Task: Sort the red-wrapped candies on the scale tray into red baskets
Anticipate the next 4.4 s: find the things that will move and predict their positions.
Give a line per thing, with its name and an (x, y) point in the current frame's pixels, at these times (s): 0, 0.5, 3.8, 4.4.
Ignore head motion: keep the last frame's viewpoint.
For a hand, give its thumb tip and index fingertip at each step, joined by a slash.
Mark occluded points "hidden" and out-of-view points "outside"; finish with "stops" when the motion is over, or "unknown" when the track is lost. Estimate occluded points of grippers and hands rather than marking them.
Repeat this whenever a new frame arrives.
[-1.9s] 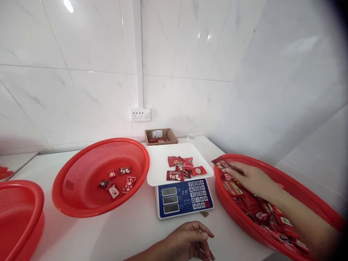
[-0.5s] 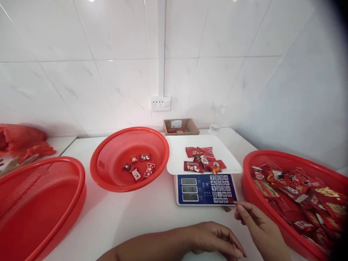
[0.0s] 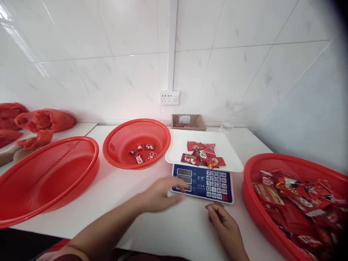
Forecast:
left hand: (183, 195)/(187, 189) (154, 160)/(153, 156) (136, 151)/(136, 147) (191, 161)/(191, 146)

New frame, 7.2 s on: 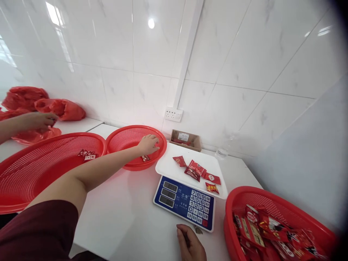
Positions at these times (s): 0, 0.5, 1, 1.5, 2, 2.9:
small red and white candy: (157, 144) (152, 154) (152, 154) hidden hidden hidden
handful of red-wrapped candies: (196, 172) (206, 176) (208, 175) (176, 144) (144, 158) (144, 158)
flat red packet with round logo: (213, 178) (213, 178) (213, 178) (213, 178) (213, 178) (198, 179)
left hand: (161, 148)/(160, 145) (215, 189)/(211, 164) (212, 183)/(211, 174) (179, 149)/(176, 145) (187, 184)/(190, 165) (192, 180)/(189, 174)

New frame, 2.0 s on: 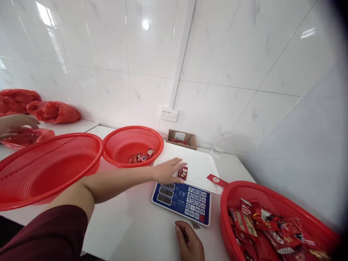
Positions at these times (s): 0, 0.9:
flat red packet with round logo: (217, 181) (190, 172)
left hand: (184, 182)/(187, 163) (189, 177)/(186, 172)

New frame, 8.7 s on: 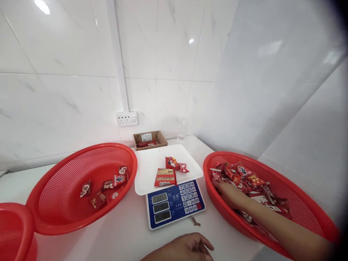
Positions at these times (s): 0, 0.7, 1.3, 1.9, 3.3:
small red candy packet: hidden (186, 154) (178, 165) stops
small dark red candy packet: hidden (194, 174) (189, 173) (185, 172) (185, 172)
left hand: outside/(213, 252) outside/(214, 253) outside/(214, 253) outside outside/(212, 260)

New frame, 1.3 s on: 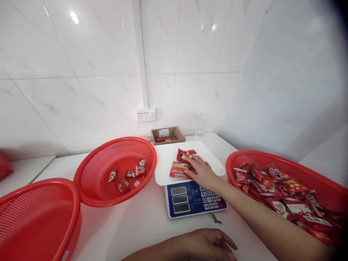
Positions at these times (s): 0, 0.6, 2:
left hand: outside/(238, 252) outside outside/(234, 258)
right hand: (186, 168)/(185, 157) (223, 225)/(219, 221) (220, 224)/(216, 219)

